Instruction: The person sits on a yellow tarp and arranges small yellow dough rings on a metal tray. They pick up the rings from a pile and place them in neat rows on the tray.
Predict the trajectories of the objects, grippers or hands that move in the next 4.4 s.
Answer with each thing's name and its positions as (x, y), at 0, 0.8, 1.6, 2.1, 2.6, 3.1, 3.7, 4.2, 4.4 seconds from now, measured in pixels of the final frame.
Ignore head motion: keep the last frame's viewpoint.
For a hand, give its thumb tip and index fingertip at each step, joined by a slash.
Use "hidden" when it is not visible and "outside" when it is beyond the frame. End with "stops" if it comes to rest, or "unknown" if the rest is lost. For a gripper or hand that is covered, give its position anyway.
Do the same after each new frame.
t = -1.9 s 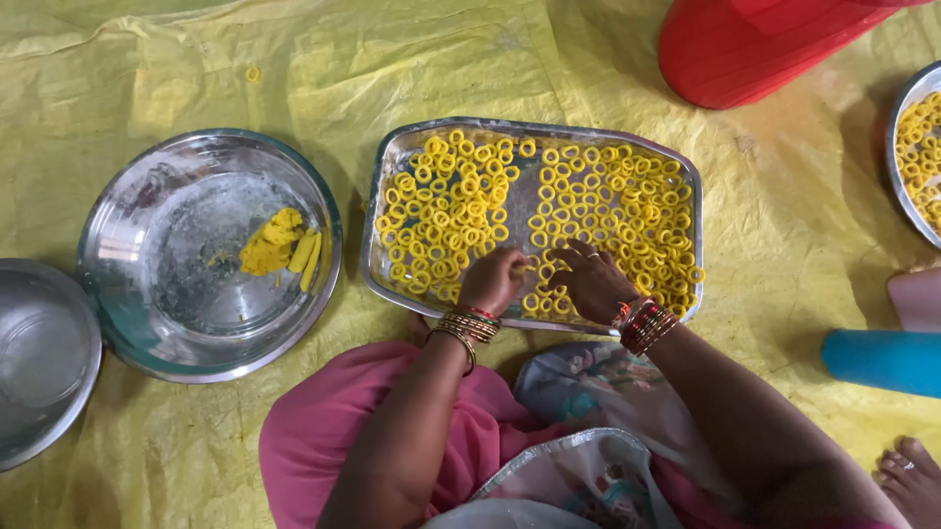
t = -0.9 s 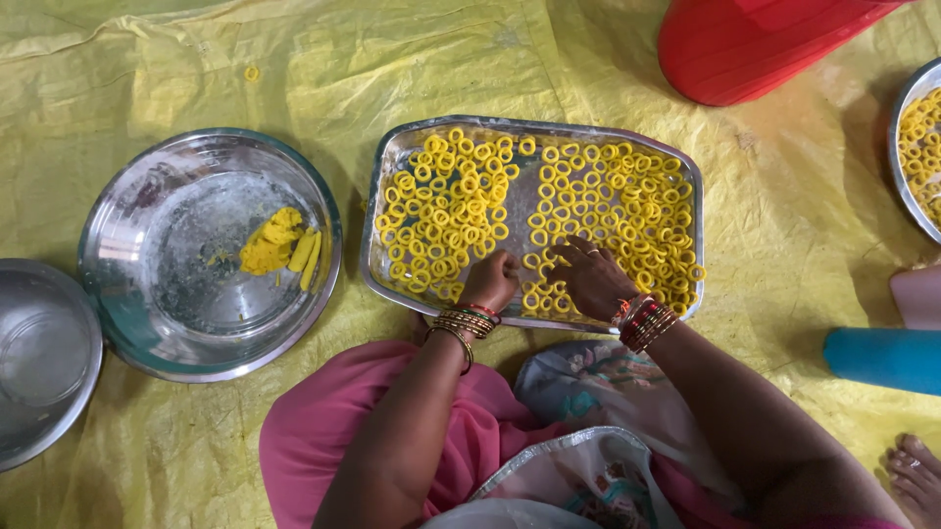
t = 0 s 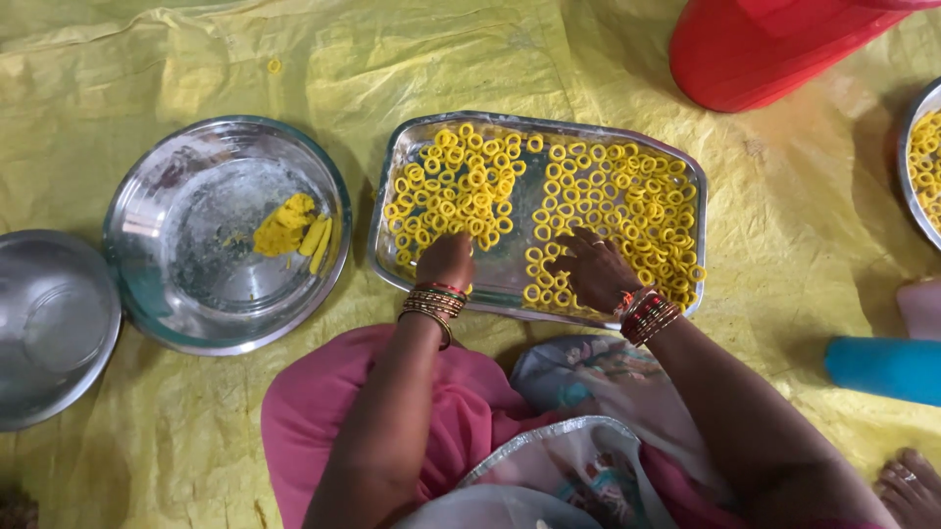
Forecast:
left hand: (465, 249)/(465, 250) (483, 258)/(485, 255) (510, 278)/(515, 279) (506, 280)/(510, 276) (506, 287)/(513, 286) (495, 280)/(496, 278) (499, 284)/(499, 285) (522, 307)/(523, 302) (487, 279)/(484, 283)
right hand: (571, 280)/(550, 269) (555, 283)/(543, 264) (579, 287)/(568, 271) stops

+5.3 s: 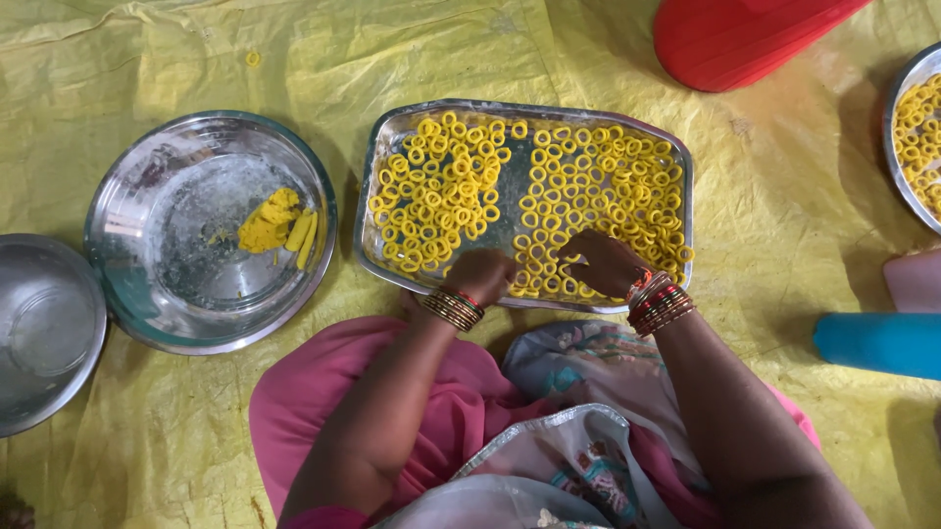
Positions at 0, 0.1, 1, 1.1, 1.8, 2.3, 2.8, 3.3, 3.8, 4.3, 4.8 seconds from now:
small yellow dough ring: hidden hidden hidden hidden hidden (534, 257) (527, 242) stops
left hand: (505, 276)/(508, 280) (486, 257)/(485, 261) (508, 255)/(510, 251) (487, 242)/(488, 242) (462, 238)/(461, 236) (531, 260)/(529, 248) (526, 255)/(523, 243) (532, 248)/(531, 240) (497, 247)/(499, 248) (492, 246)/(492, 243) (488, 249)/(489, 238)
right hand: (568, 270)/(560, 255) (568, 270)/(560, 254) (554, 283)/(556, 271) (556, 296)/(553, 286) (562, 277)/(554, 273) (547, 271)/(538, 259) (580, 294)/(572, 289) (577, 273)/(586, 268) (604, 277)/(604, 283) (600, 288)/(604, 289) (602, 288)/(609, 294)

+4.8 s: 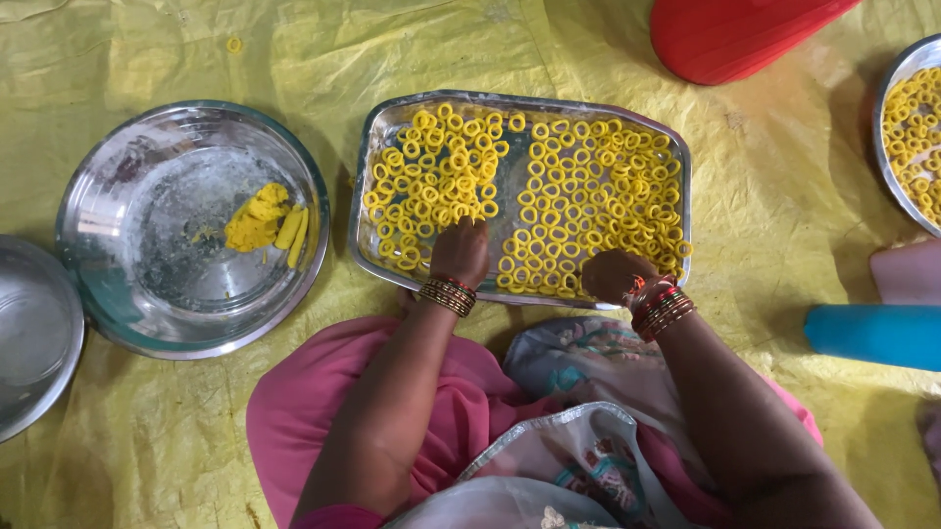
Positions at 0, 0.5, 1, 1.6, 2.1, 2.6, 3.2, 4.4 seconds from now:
left hand: (477, 243)/(478, 232) (525, 252)/(523, 248) (464, 234)/(460, 234) (440, 244)/(432, 241) (471, 231)/(474, 233) (478, 243)/(475, 249) (465, 242)/(466, 246) (463, 237)/(462, 246)
right hand: (592, 281)/(598, 286) (567, 273)/(557, 252) (603, 281)/(610, 283) (643, 240)/(641, 232) (604, 260)/(601, 246) (590, 267)/(587, 256) (511, 270)/(492, 260) (490, 250)/(481, 230)

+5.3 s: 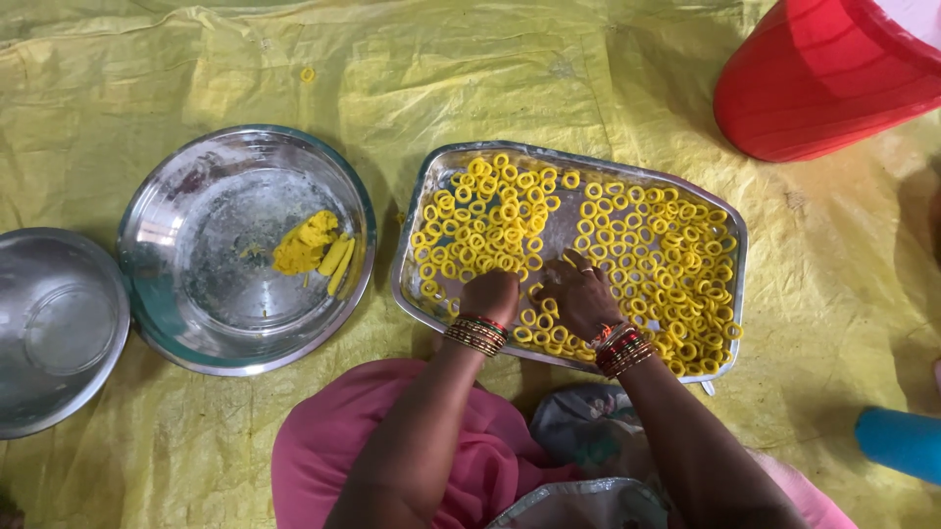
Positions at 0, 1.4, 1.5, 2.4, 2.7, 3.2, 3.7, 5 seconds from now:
left hand: (509, 287)/(510, 290) (503, 302)/(499, 306) (502, 300)/(500, 305) (519, 287)/(520, 282) (511, 290)/(514, 287) (514, 287)/(510, 291) (510, 288)/(508, 290) (509, 289)/(507, 298)
right hand: (551, 308)/(538, 300) (564, 282)/(553, 276) (567, 285)/(552, 274) (570, 282)/(568, 275) (578, 278)/(567, 272) (572, 279)/(550, 262) (581, 274)/(556, 265) (593, 268)/(572, 246)

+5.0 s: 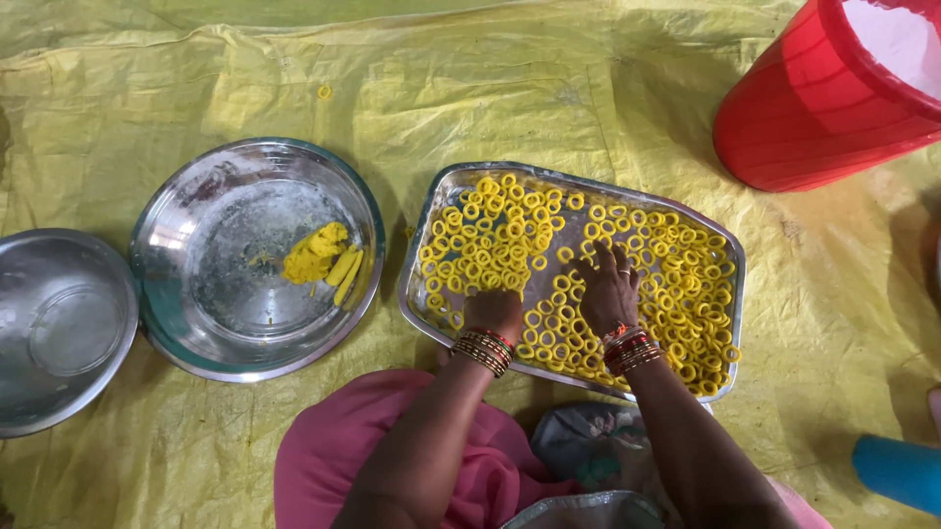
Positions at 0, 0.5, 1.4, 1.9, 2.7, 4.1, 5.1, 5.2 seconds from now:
left hand: (510, 304)/(509, 312) (512, 304)/(511, 304) (512, 305)/(511, 309) (514, 307)/(513, 308) (521, 306)/(519, 309) (526, 308)/(526, 313) stops
right hand: (593, 285)/(573, 263) (588, 286)/(564, 262) (601, 273)/(574, 250) (594, 273)/(574, 255) (583, 235)/(579, 231) (591, 250)/(575, 237) (593, 237)/(573, 219) (600, 236)/(584, 220)

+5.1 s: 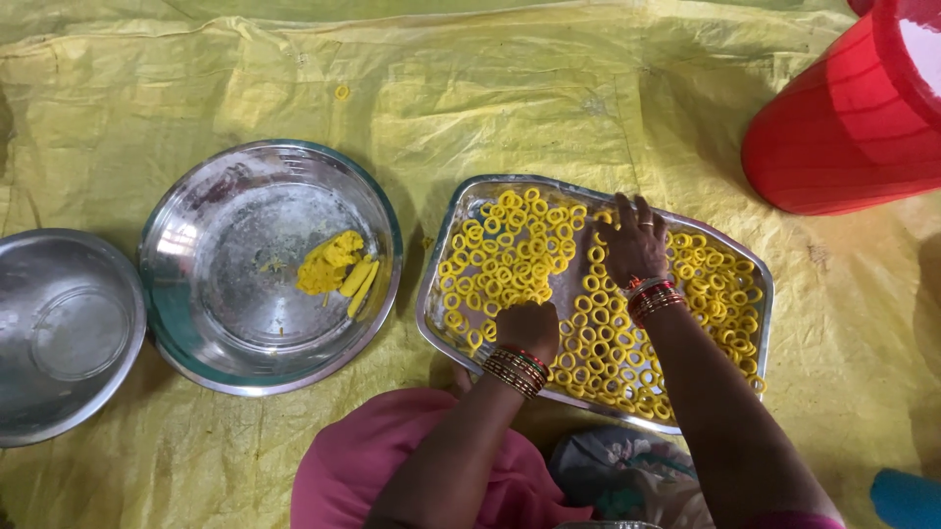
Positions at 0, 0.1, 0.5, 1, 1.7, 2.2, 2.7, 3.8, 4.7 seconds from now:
right hand: (616, 243)/(596, 224) (623, 243)/(607, 224) (621, 254)/(596, 238) (598, 241)/(581, 227) (583, 240)/(586, 222) (585, 241)/(584, 231) (589, 251)/(580, 244) (651, 224)/(651, 219) (650, 216)/(653, 214)

